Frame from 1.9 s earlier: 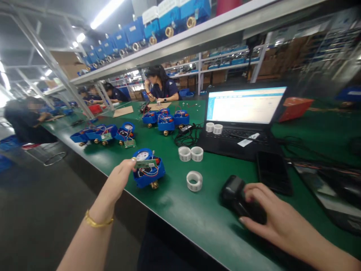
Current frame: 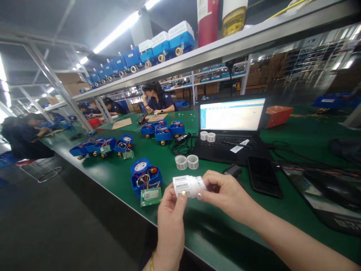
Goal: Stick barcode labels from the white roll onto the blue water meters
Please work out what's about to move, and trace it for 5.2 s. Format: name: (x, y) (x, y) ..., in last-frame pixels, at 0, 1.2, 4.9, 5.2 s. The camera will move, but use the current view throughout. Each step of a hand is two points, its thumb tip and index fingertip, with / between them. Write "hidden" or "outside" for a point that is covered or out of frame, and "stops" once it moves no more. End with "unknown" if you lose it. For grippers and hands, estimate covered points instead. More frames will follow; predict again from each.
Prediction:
white barcode label roll: (187, 187) (182, 188) (204, 197) (202, 196)
left hand: (184, 191)/(183, 185) (174, 192)/(172, 181) (207, 227)/(207, 204) (143, 216)/(143, 199)
right hand: (198, 192)/(204, 197) (200, 185)/(204, 194) unknown

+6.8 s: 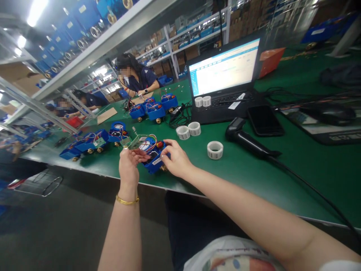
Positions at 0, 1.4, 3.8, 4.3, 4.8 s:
blue water meter with green circuit board: (153, 155) (154, 152) (189, 129) stops
blue water meter with green circuit board: (156, 112) (156, 112) (153, 109) (152, 113) (149, 160)
left hand: (127, 146)/(140, 150) (130, 148)/(141, 150) (146, 115)/(148, 118) (147, 120)/(150, 123) (150, 172)/(155, 175)
right hand: (163, 156)/(162, 158) (154, 162)/(163, 140) unknown

